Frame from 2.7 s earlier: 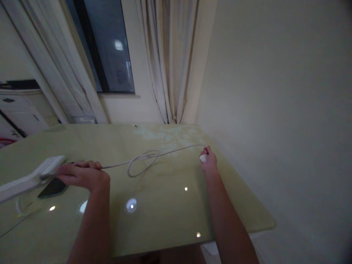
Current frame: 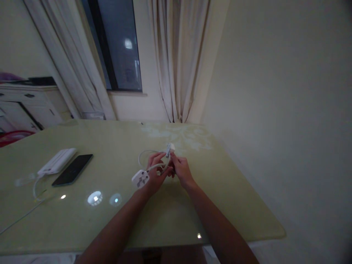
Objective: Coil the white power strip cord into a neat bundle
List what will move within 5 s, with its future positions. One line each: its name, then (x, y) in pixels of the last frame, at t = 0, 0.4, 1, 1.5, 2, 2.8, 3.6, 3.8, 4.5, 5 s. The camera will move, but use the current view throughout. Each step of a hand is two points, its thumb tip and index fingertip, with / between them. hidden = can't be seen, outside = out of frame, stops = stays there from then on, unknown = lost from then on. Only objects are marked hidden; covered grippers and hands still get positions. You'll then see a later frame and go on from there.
white power strip with cord: (169, 152) (167, 159) (158, 160) (159, 160) (152, 162) (149, 166) (171, 184) (175, 187) (163, 212) outside
left hand: (170, 167)/(165, 155) (166, 165)/(167, 161) (150, 156)/(151, 155) (148, 160)/(148, 160) (132, 152)/(131, 154) (136, 152)/(139, 153) (163, 157)/(165, 156) (162, 155)/(166, 160) (139, 146)/(141, 156) (126, 150)/(127, 157)
right hand: (173, 151)/(169, 166) (169, 155)/(168, 167) (168, 161)/(167, 163) (156, 168)/(161, 157) (154, 170)/(156, 163) (154, 177)/(151, 165) (167, 167)/(160, 161) (161, 170)/(160, 165) (150, 181)/(151, 198) (171, 223)/(175, 246)

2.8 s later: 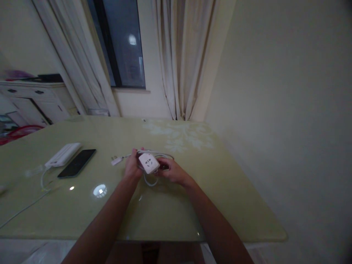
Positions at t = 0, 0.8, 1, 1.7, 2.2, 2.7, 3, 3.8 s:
white power strip with cord: (149, 163) (170, 181) (173, 184) (160, 209) outside (184, 192) (171, 172) (175, 166)
left hand: (137, 149)/(140, 150) (163, 154)/(165, 154) (162, 152)/(166, 158) (140, 143)/(141, 153) (128, 147)/(128, 153) (139, 146)/(147, 151) (147, 156)/(148, 158) (173, 169)/(171, 151)
right hand: (154, 173)/(151, 162) (166, 164)/(160, 158) (160, 167)/(160, 161) (149, 177)/(150, 194) (168, 220)/(171, 242) (177, 167)/(178, 176) (168, 154)/(168, 158) unknown

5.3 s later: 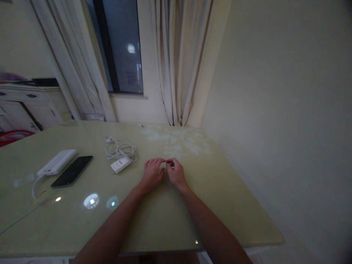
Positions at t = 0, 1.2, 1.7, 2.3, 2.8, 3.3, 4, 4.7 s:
white power strip with cord: (121, 164) (127, 156) (157, 168) (154, 174) (155, 166) (161, 166) (141, 172) (151, 177)
left hand: (160, 168)/(165, 161) (135, 157)/(126, 150) (159, 168)/(161, 159) (155, 167)/(156, 163) (149, 165)/(156, 156) (160, 164)/(164, 157) (135, 150)/(135, 148) (142, 157)/(143, 153)
right hand: (168, 163)/(166, 162) (171, 158)/(170, 160) (180, 156)/(180, 157) (187, 154)/(185, 156) (185, 151)/(193, 148) (167, 159)/(167, 154) (164, 163)/(164, 158) (172, 158)/(169, 157)

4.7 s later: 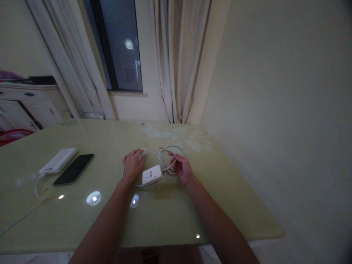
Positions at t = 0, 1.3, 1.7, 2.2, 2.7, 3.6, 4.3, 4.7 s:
white power strip with cord: (152, 175) (150, 155) (155, 153) (188, 150) (195, 150) (189, 156) (190, 160) (189, 160)
left hand: (144, 155)/(144, 151) (149, 153)/(146, 148) (156, 155)/(150, 150) (159, 157)/(156, 157) (164, 161)/(164, 159) (148, 163)/(143, 162) (150, 161)/(153, 158) (150, 156)/(148, 155)
right hand: (173, 155)/(170, 154) (165, 169)/(165, 155) (167, 160)/(170, 148) (179, 150)/(185, 145) (193, 147)/(195, 148) (191, 151)/(200, 150) (160, 150)/(155, 149) (158, 150)/(155, 149)

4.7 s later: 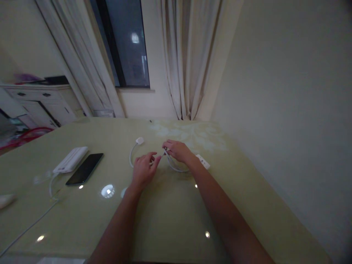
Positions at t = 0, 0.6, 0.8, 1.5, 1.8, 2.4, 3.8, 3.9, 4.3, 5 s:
white power strip with cord: (202, 162) (190, 166) (201, 161) (190, 163) (194, 160) (192, 159) (198, 130) (200, 128) (204, 122) (203, 121)
left hand: (158, 157)/(157, 155) (142, 156)/(143, 165) (149, 156)/(149, 161) (143, 153)/(144, 162) (147, 153)/(145, 161) (149, 157)/(148, 160) (163, 156)/(155, 148) (163, 156)/(159, 151) (165, 157)/(165, 158) (161, 157)/(160, 151)
right hand: (167, 150)/(164, 149) (168, 152)/(163, 147) (167, 155)/(161, 150) (166, 148)/(162, 142) (177, 134)/(175, 132) (180, 146)/(184, 139) (195, 129)/(202, 126) (197, 126)/(205, 122) (204, 118)/(212, 113) (200, 120)/(206, 110)

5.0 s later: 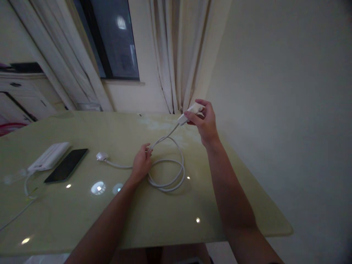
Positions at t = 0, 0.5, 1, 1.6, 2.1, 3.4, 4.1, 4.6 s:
white power strip with cord: (191, 113) (182, 131) (179, 147) (186, 154) (173, 147) (170, 149) (170, 149) (173, 147)
left hand: (150, 151)/(150, 145) (146, 148)/(146, 145) (143, 148)/(144, 146) (137, 148)/(141, 146) (140, 150)/(144, 152) (138, 150)/(141, 152) (139, 152)/(142, 149) (144, 153)/(147, 149)
right hand: (186, 110)/(193, 102) (177, 133)/(183, 126) (182, 153)/(179, 144) (186, 160)/(188, 151) (170, 147)/(175, 147) (188, 157)/(186, 153) (178, 122)/(171, 117) (192, 133)/(184, 131)

